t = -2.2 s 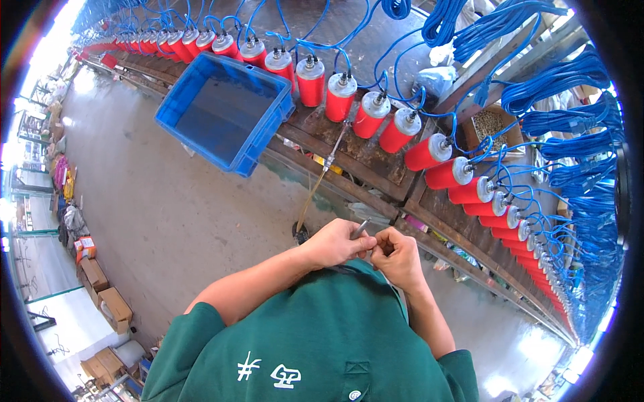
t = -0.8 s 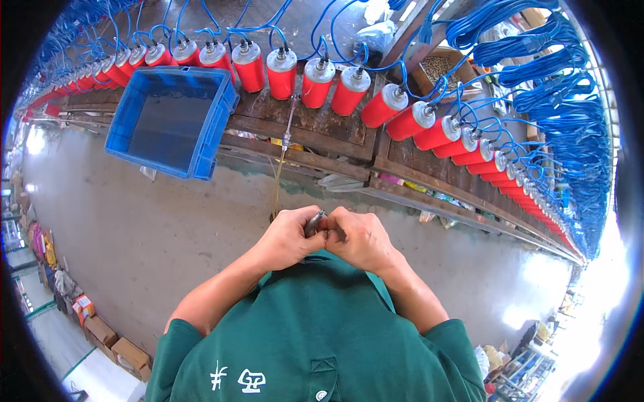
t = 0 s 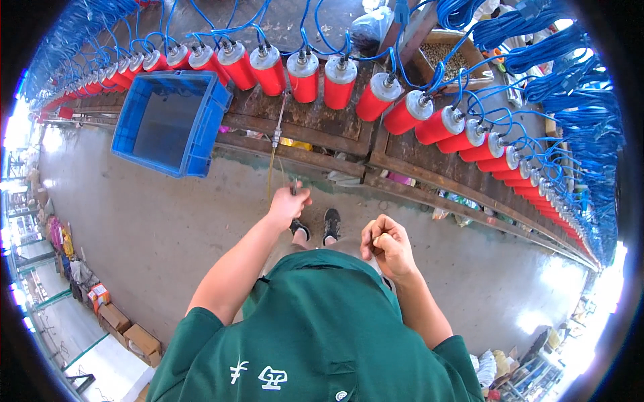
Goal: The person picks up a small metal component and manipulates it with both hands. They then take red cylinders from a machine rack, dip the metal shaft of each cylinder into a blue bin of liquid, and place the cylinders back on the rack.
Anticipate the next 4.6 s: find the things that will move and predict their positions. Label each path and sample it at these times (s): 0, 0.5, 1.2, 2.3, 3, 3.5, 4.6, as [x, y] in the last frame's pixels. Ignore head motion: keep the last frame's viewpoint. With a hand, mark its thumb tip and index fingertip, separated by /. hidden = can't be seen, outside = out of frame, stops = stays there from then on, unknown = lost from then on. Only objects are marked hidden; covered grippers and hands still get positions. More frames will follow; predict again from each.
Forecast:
metal T-handle tube: [294, 191] [301, 225] [309, 247] [161, 243] [110, 167] [102, 145] [141, 137]
left hand: [309, 193]/[308, 196] [312, 228]/[313, 230] [313, 252]/[309, 244] [161, 251]/[165, 248] [108, 170]/[123, 173] [102, 147]/[109, 158] [145, 77]/[134, 70]
right hand: [374, 239]/[377, 238] [345, 226]/[342, 222] [320, 240]/[315, 240] [155, 246]/[168, 242] [114, 158]/[115, 151] [100, 140]/[103, 139] [140, 145]/[143, 139]

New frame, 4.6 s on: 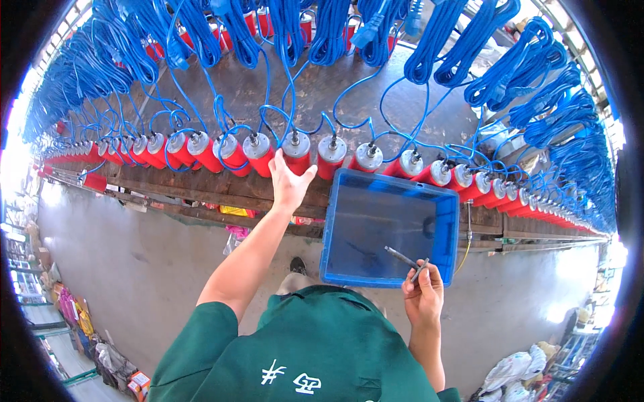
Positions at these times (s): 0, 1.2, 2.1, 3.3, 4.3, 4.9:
metal T-handle tube: [406, 260] [392, 256] [376, 235] stops
red cylinder with blue cable: [296, 152] [314, 233] stops
left hand: [315, 167]/[279, 149] [285, 216]/[284, 211] [282, 213]/[295, 215] stops
right hand: [428, 270]/[422, 263] [410, 266]/[406, 258] [390, 239]/[388, 231] [391, 232]/[386, 245] [392, 233]/[384, 232] [390, 230]/[387, 222]

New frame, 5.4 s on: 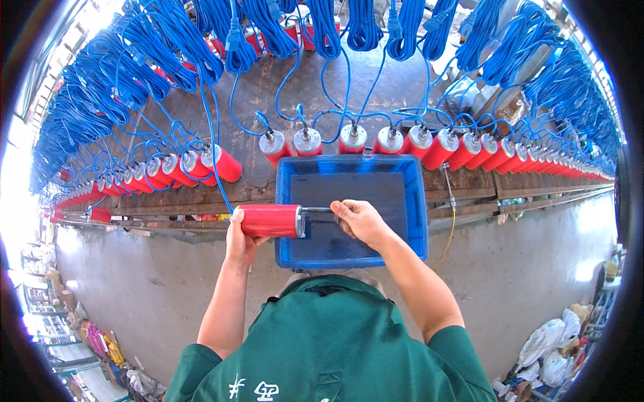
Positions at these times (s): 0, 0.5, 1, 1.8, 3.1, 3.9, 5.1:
metal T-handle tube: [321, 210] [322, 209] [324, 209] [326, 206] [328, 202] [383, 209] [383, 207]
red cylinder with blue cable: [270, 221] [264, 219] [264, 219] [269, 219] [272, 218] [339, 207] [337, 212]
metal air chuck with yellow hose: [452, 198] [452, 198] [452, 198] [463, 200] [360, 241] [461, 230] [448, 200]
left hand: [239, 209]/[255, 207] [233, 208]/[249, 206] [230, 208]/[245, 205] [236, 209]/[249, 205] [243, 206]/[257, 206] [325, 196]/[318, 197] [324, 239]/[322, 221]
right hand: [332, 203]/[339, 220] [329, 218]/[334, 197] [353, 207]/[354, 186] [458, 202]/[464, 185] [359, 195]/[353, 197] [458, 235]/[458, 243] [447, 222]/[448, 217]

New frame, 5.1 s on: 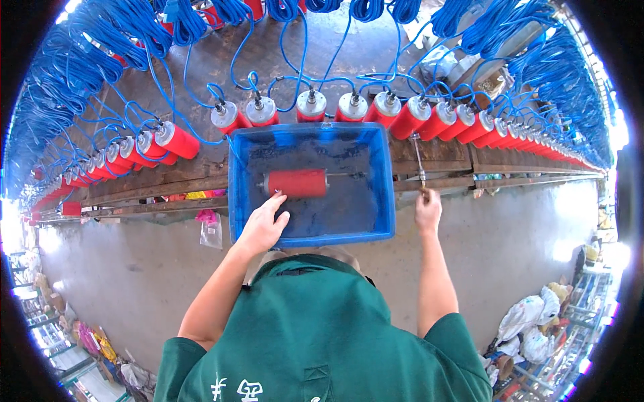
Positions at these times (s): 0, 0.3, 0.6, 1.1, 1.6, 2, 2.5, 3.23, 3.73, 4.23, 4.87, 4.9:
metal T-handle tube: [346, 175] [346, 175] [346, 175] [346, 175] [346, 175] [346, 175] [346, 175] [348, 180] [346, 180] [331, 192] [289, 191] [287, 191]
red cylinder with blue cable: [296, 183] [296, 183] [296, 183] [296, 183] [296, 183] [296, 183] [296, 183] [299, 187] [296, 183] [272, 182] [233, 195] [232, 195]
left hand: [285, 214]/[283, 195] [283, 212]/[281, 197] [279, 213]/[277, 196] [276, 209]/[275, 194] [285, 221]/[286, 209] [289, 229]/[290, 215] [291, 218]/[293, 202] [298, 200]/[309, 172] [293, 199]/[311, 167] [262, 197]/[297, 165] [233, 216]/[256, 175] [232, 216]/[255, 175]
right hand: [420, 196]/[421, 191] [384, 269]/[379, 277] [373, 291]/[374, 291] [416, 229]/[407, 235] [422, 229]/[414, 236] [388, 276]/[385, 284] [387, 276]/[384, 279] [382, 287]/[378, 290] [375, 290]/[370, 293] [411, 227]/[410, 225] [307, 198]/[312, 191] [307, 194]/[309, 189]

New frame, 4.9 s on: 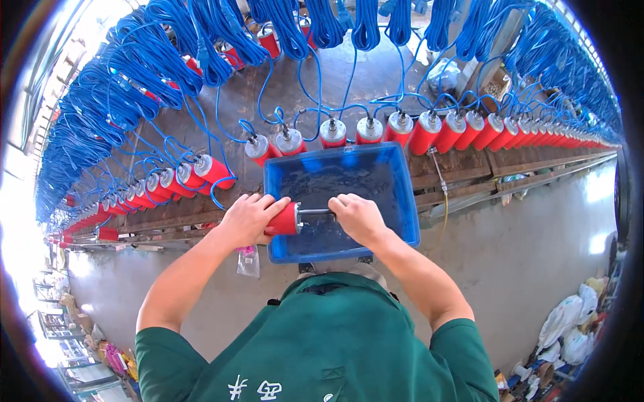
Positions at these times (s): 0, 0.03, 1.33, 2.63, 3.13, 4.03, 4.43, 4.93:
red cylinder with blue cable: [268, 218] [267, 218] [264, 218] [268, 219] [268, 219] [270, 217] [265, 216] [231, 205]
left hand: [268, 237]/[288, 199] [267, 237]/[286, 199] [270, 236]/[283, 196] [273, 233]/[287, 195] [273, 234]/[288, 197] [273, 237]/[287, 198] [249, 229]/[229, 223] [224, 199]/[221, 196]
right hand: [335, 216]/[339, 210] [335, 214]/[336, 208] [333, 199]/[326, 204] [316, 218]/[322, 210] [315, 218]/[318, 205] [290, 223]/[299, 197] [292, 226]/[298, 203] [302, 217]/[310, 194]

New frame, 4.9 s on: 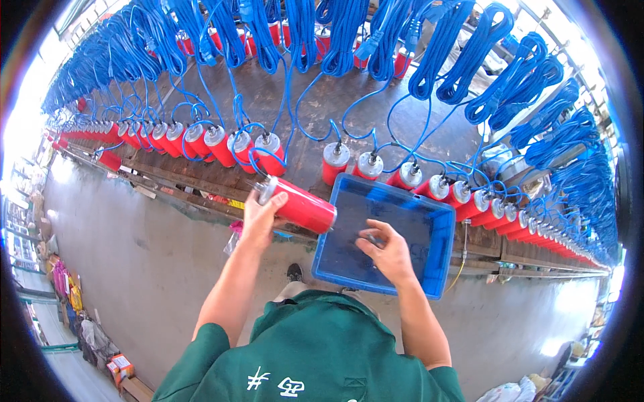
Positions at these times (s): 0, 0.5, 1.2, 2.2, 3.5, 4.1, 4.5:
metal T-handle tube: [375, 241] [421, 282] [457, 274] [459, 272] hidden hidden hidden
red cylinder with blue cable: [299, 205] [302, 162] stops
metal air chuck with yellow hose: [465, 252] [465, 252] [470, 252] [458, 262] [538, 263] [503, 251] [504, 251]
blue plastic bin: [386, 236] [386, 236] [386, 236] [393, 244] [452, 253] stops
left hand: [285, 192]/[276, 185] [315, 160]/[292, 145] [308, 159]/[285, 140] [328, 239]/[331, 205] [404, 251]/[406, 221] [408, 253]/[400, 226] [404, 255]/[384, 234]
right hand: [358, 242]/[369, 223] [412, 280]/[415, 273] [456, 261]/[453, 268] [450, 274]/[451, 269] [530, 271]/[534, 266] [498, 254]/[497, 255] [496, 260]/[499, 256]

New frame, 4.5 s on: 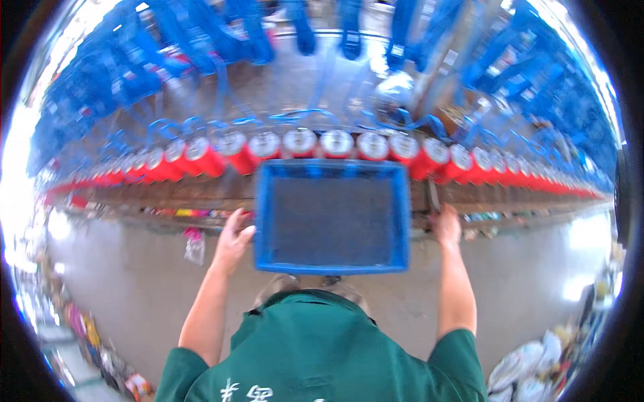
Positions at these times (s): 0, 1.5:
red cylinder with blue cable: [183, 158] [207, 226]
left hand: [254, 227]/[242, 209] [188, 224]/[194, 216]
right hand: [435, 214]/[441, 208] [413, 303]/[411, 294]

